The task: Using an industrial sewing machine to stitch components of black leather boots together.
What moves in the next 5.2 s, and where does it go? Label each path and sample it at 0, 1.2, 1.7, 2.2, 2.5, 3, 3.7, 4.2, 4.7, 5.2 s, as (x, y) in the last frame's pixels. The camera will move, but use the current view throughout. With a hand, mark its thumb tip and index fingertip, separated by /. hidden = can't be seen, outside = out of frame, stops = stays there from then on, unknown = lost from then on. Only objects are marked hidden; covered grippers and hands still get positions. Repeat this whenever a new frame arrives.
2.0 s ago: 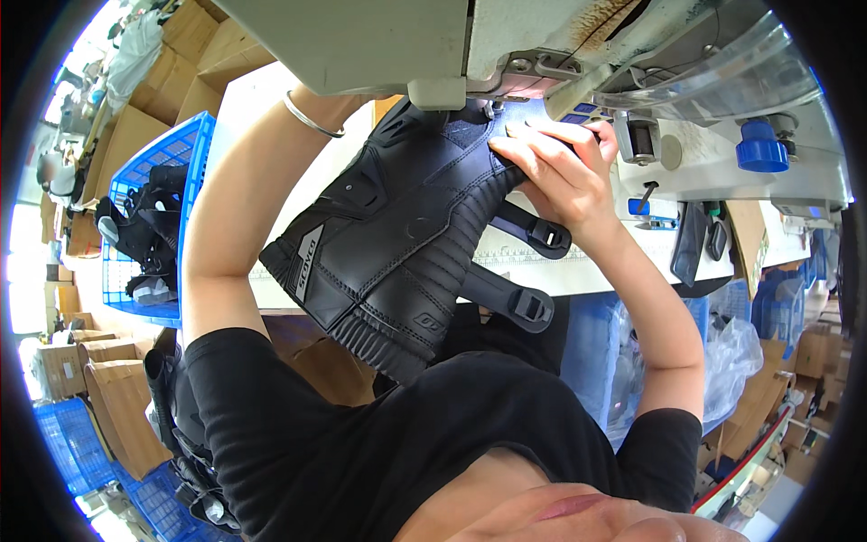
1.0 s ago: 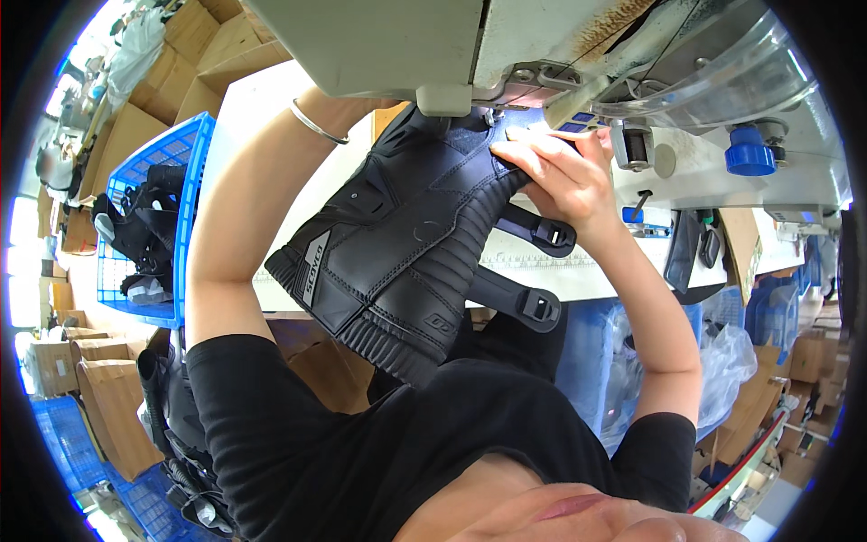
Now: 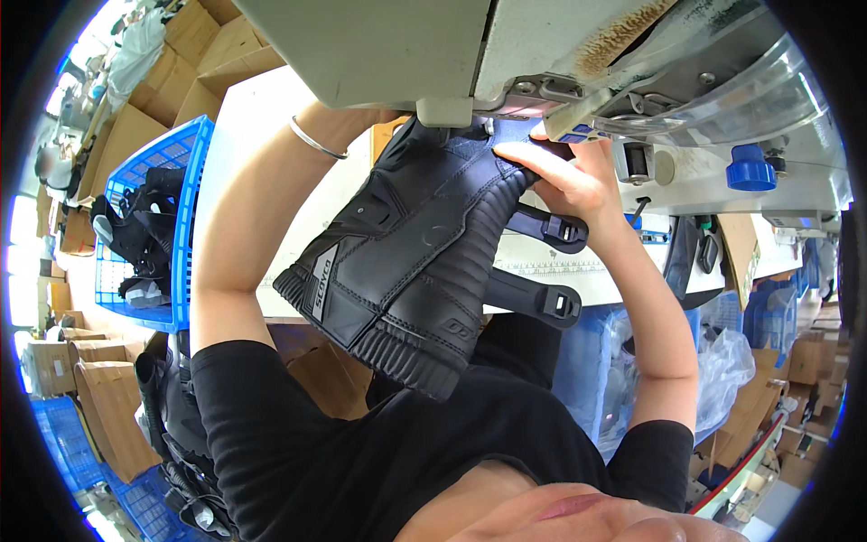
black leather boot upper with buckle straps: (413, 251) (434, 253) (441, 255) (451, 253) (460, 254) (474, 249) (492, 240) (557, 211) (557, 176) (574, 173)
right hand: (540, 165)/(508, 145) (549, 177)/(526, 149) (538, 166)/(547, 148) (551, 163)/(538, 151) (554, 164)/(544, 155) (561, 151)/(559, 142) (631, 153)/(623, 133) (627, 301)/(615, 247) (816, 270)/(823, 255) (819, 212)/(816, 207)

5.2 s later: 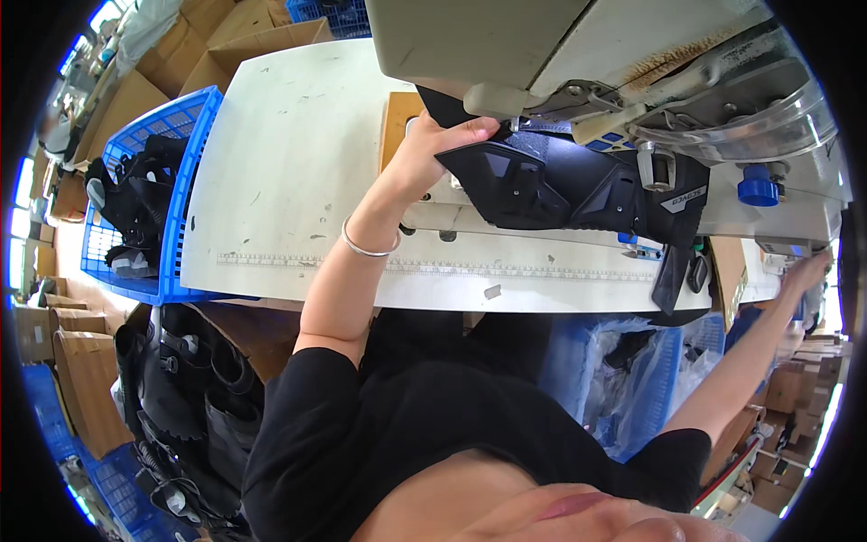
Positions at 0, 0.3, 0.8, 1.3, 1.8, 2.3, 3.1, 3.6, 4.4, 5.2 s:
black leather boot upper with buckle straps: (569, 183) (553, 184) (559, 182) (560, 180) (551, 188) (542, 182) (512, 166) (479, 169) (494, 165) (496, 164)
left hand: (479, 129)/(489, 110) (462, 138)/(476, 121) (466, 133)/(477, 114) (473, 125)/(483, 122) (461, 134)/(476, 121) (465, 135)/(472, 127) (461, 145)/(464, 157) (432, 190)/(462, 156) (461, 183)/(484, 163) (457, 173)/(481, 157)

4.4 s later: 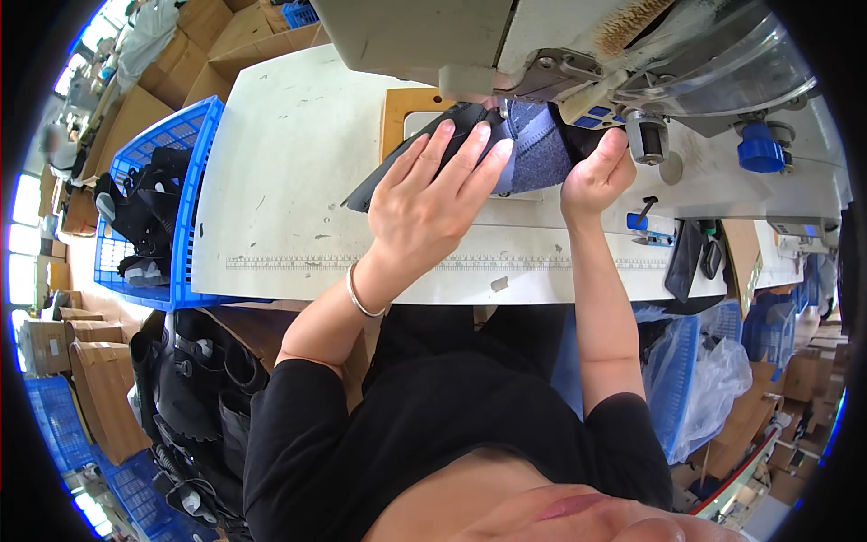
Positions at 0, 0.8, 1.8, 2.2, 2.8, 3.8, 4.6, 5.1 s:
black leather boot upper with buckle straps: (508, 149) (509, 149) (502, 145) (503, 144) (499, 142) (454, 135) (375, 156) (364, 129)
left hand: (476, 169)/(500, 146) (471, 159)/(497, 140) (470, 152)/(490, 143) (464, 147)/(490, 141) (458, 134)/(485, 130) (466, 91)/(470, 107) (337, 247)/(321, 200) (339, 264)/(331, 215)
right hand: (611, 131)/(588, 142) (609, 134)/(586, 146) (600, 140)/(580, 154) (603, 138)/(579, 152) (597, 132)/(577, 151) (567, 89)/(563, 84) (416, 186)/(373, 197) (381, 212)/(387, 213)

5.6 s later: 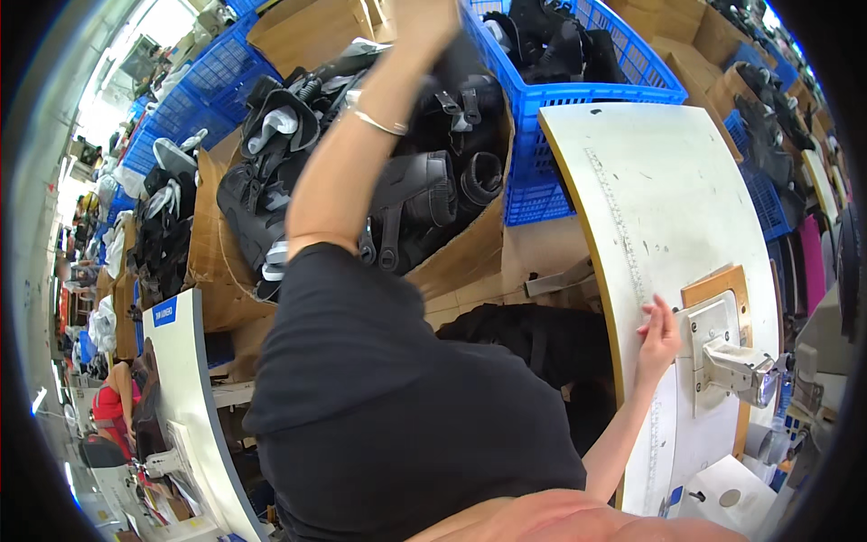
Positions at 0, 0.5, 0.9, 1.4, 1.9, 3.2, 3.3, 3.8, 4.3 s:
black leather boot upper with buckle straps: (447, 68) (331, 80) (296, 102) (296, 102) (296, 102) hidden hidden hidden hidden
black leather boot upper with pale lining: hidden hidden (542, 35) (536, 34) (544, 9) (628, 388) (627, 390) (625, 392) (626, 385)
left hand: outside (311, 113)/(305, 93) (525, 32)/(522, 16) (525, 50)/(516, 49) outside (674, 378)/(701, 372) (681, 386)/(705, 385) (676, 397)/(667, 374) (673, 367)/(664, 354)
right hand: (660, 303)/(656, 290) (644, 309)/(640, 301) (642, 323)/(641, 314) (632, 332)/(633, 323) (629, 328)/(630, 319) (638, 477)/(647, 482) (637, 481)/(645, 482) (674, 422)/(670, 427) (629, 406)/(633, 409)

